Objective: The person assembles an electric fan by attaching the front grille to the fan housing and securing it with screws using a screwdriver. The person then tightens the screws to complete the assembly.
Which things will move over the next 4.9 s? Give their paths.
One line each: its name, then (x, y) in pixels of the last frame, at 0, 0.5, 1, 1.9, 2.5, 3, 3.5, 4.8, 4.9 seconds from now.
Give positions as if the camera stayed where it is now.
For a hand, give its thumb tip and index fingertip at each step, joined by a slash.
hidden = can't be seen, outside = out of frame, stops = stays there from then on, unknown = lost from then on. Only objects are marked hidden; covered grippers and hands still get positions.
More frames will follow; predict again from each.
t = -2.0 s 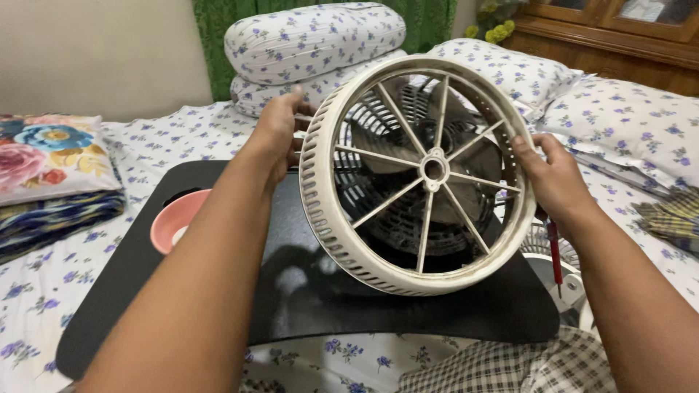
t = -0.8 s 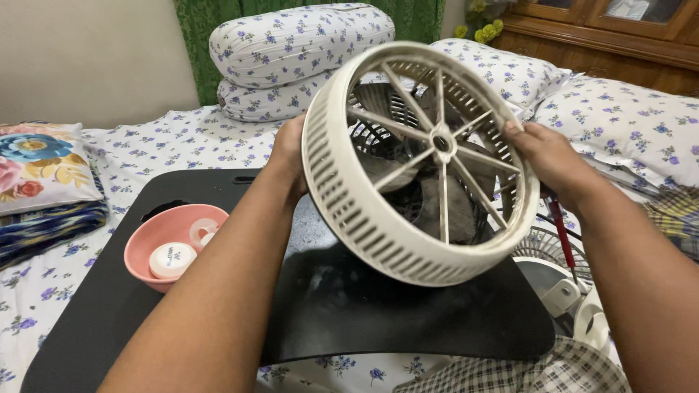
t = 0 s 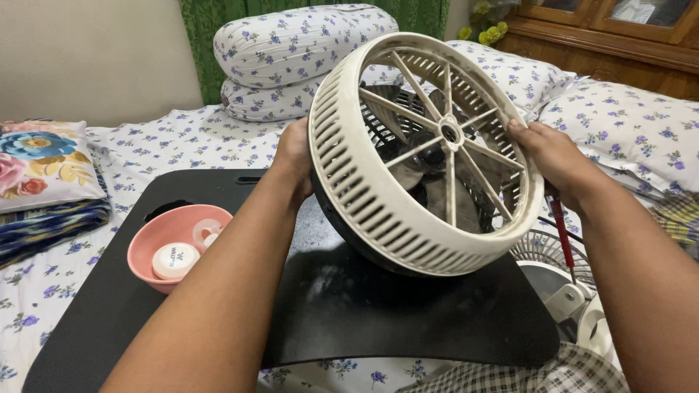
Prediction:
left hand: (322, 114)/(346, 117) (319, 111)/(346, 118) (318, 109)/(342, 118) (315, 111)/(343, 117) (312, 102)/(345, 115) (362, 83)/(367, 115) (363, 74)/(367, 108) stops

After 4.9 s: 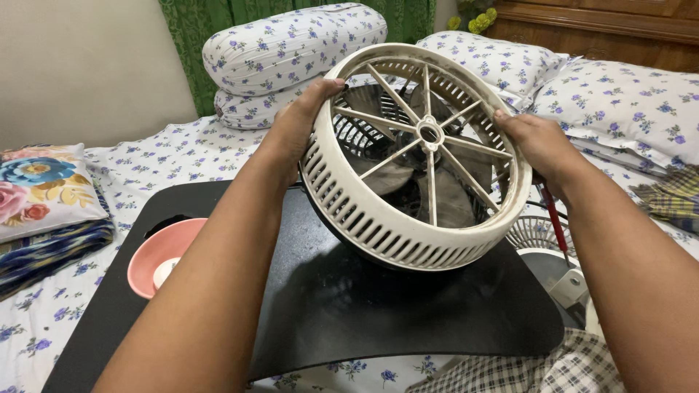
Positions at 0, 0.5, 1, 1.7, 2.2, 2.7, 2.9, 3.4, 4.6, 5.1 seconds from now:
red screwdriver: (555, 222) (555, 222) (561, 220) (559, 220) (560, 219) (564, 208) (561, 213) (559, 219) (557, 216) (542, 231)
left hand: (335, 80)/(348, 105) (340, 79)/(352, 101) (340, 72)/(355, 99) (339, 70)/(355, 88) (342, 71)/(351, 98) (342, 65)/(354, 87) (346, 68)/(356, 92) (347, 73)/(355, 94) (352, 85)/(354, 115) (351, 92)/(352, 119)
right hand: (498, 115)/(494, 134) (497, 118)/(492, 135) (500, 118)/(495, 137) (498, 117)/(492, 133) (497, 117)/(491, 130) (497, 112)/(495, 123) (498, 116)/(495, 129) (498, 119)/(491, 128) (492, 116)/(488, 126) (504, 112)/(483, 146)

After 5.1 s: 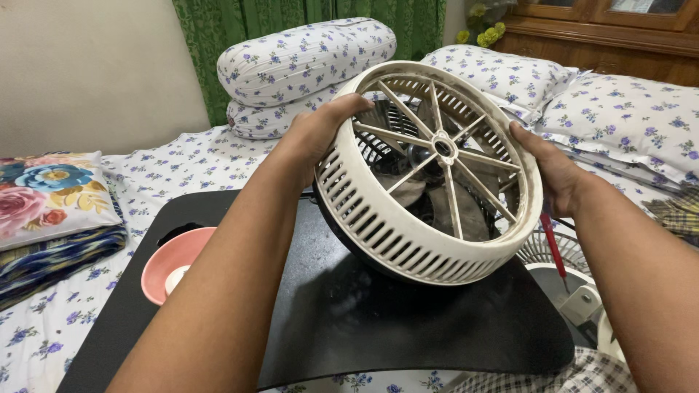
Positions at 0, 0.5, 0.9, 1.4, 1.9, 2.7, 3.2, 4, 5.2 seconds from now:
white front fan grille: (430, 169) (430, 168) (444, 144) (426, 188) (400, 245) (400, 278) (399, 288) (399, 283) (401, 289)
black fan housing with motor and blades: (426, 183) (428, 174) (441, 140) (428, 113) (414, 171) (394, 212) (403, 208) (409, 196) (419, 197)
red screwdriver: (553, 245) (562, 234) (602, 191) (569, 224) (624, 297) hidden hidden hidden hidden
left hand: (364, 106)/(364, 131) (342, 144)/(341, 135) (334, 204)/(319, 112) (327, 224)/(295, 131) (260, 199)/(296, 211) (273, 206)/(297, 201) (281, 240)/(286, 227) stops
right hand: (514, 125)/(493, 158) (527, 131)/(506, 145) (547, 143)/(554, 98) (496, 250)/(557, 150) (442, 293)/(507, 208) (407, 197)/(449, 82) (405, 194)/(408, 122) (419, 181)/(423, 109) (428, 178)/(434, 109)

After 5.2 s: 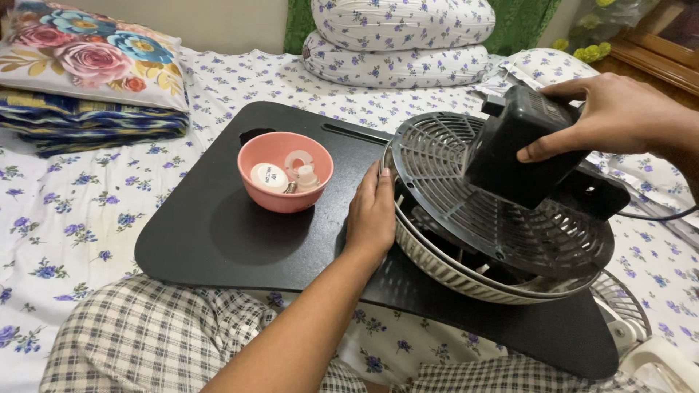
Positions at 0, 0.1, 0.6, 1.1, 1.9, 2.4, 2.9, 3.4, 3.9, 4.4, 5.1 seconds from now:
white front fan grille: (481, 253) (481, 253) (483, 254) (481, 253) (485, 251) (487, 251) (487, 256) (486, 256) (484, 241) (460, 189) (458, 184)
black fan housing with motor and blades: (511, 179) (512, 179) (508, 179) (509, 182) (508, 181) (515, 173) (513, 182) (513, 182) (535, 171) (554, 152) (559, 149)
red screwdriver: hidden hidden hidden hidden hidden hidden hidden hidden (674, 182) (652, 199) (661, 204)
left hand: (384, 171)/(379, 160) (384, 172)/(379, 161) (384, 172)/(381, 160) (383, 172)/(381, 160) (389, 176)/(379, 162) (390, 180)/(380, 164) (388, 180)/(380, 165) (398, 173)/(376, 165) (424, 122)/(398, 149) (456, 78)/(382, 94) (460, 80)/(385, 81)
right hand: (536, 162)/(563, 97) (535, 162)/(562, 97) (531, 163)/(553, 97) (531, 165)/(554, 102) (530, 164)/(547, 101) (539, 147)/(556, 98) (533, 160)/(559, 109) (542, 162)/(561, 110) (584, 159)/(586, 106) (626, 153)/(621, 111) (626, 158)/(618, 100)

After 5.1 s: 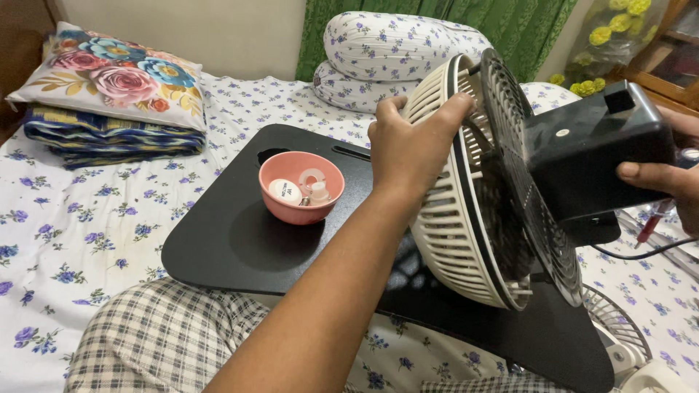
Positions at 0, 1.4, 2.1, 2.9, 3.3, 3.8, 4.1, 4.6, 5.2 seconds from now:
white front fan grille: (461, 196) (442, 202) (452, 186) (458, 162) (461, 166) (479, 163) (503, 159) (511, 160) (488, 155)
black fan housing with motor and blades: (557, 169) (568, 166) (576, 172) (556, 191) (549, 201) (586, 217) (596, 220) (600, 219) (599, 210)
red screwdriver: (652, 223) (658, 230) (647, 242) (614, 267) (656, 248) (684, 287) (689, 292) (690, 292) outside
left hand: (464, 104)/(396, 102) (469, 45)/(481, 70) (482, 38)/(490, 64) (525, 29)/(510, 55) (531, 37)/(514, 63) (571, 30)/(548, 58) (630, 26)/(597, 57) (663, 27)/(623, 63) (618, 20)/(584, 59)
right hand: (618, 179)/(611, 126) (632, 184)/(632, 162) (639, 203)/(642, 178) (596, 225)/(630, 180) (575, 255)/(665, 173) (600, 267)/outside (611, 271)/outside (612, 270)/outside (612, 265)/outside

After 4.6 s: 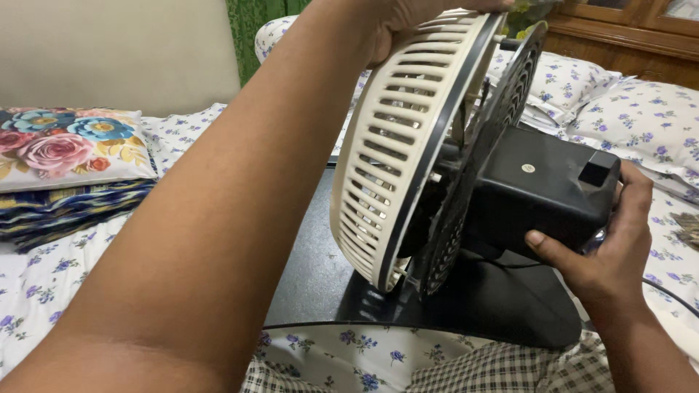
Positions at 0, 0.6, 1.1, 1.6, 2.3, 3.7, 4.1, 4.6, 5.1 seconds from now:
white front fan grille: (402, 151) (378, 152) (372, 152) (361, 155) (343, 173) (383, 248) (393, 250) (403, 254) (376, 269)
black fan housing with motor and blades: (505, 186) (496, 180) (497, 179) (481, 174) (464, 169) (436, 172) (442, 173) (436, 179) (433, 150)
red screwdriver: (596, 239) (597, 235) (602, 236) (587, 223) (577, 209) (496, 89) (496, 94) (436, 46) (300, 136)
left hand: outside/(472, 30) outside/(434, 36) (420, 2)/(418, 48) (431, 1)/(428, 44) (440, 23)/(445, 40) (317, 130)/(343, 142) (321, 134)/(337, 142) (313, 155)/(341, 162) (303, 163)/(327, 167)
right hand: (527, 234)/(606, 166) (520, 231)/(602, 164) (523, 227)/(609, 160) (507, 219)/(592, 144) (494, 214)/(574, 120) (472, 153)/(448, 79) (475, 158)/(447, 84) (385, 98)/(392, 47) (226, 217)/(218, 212)

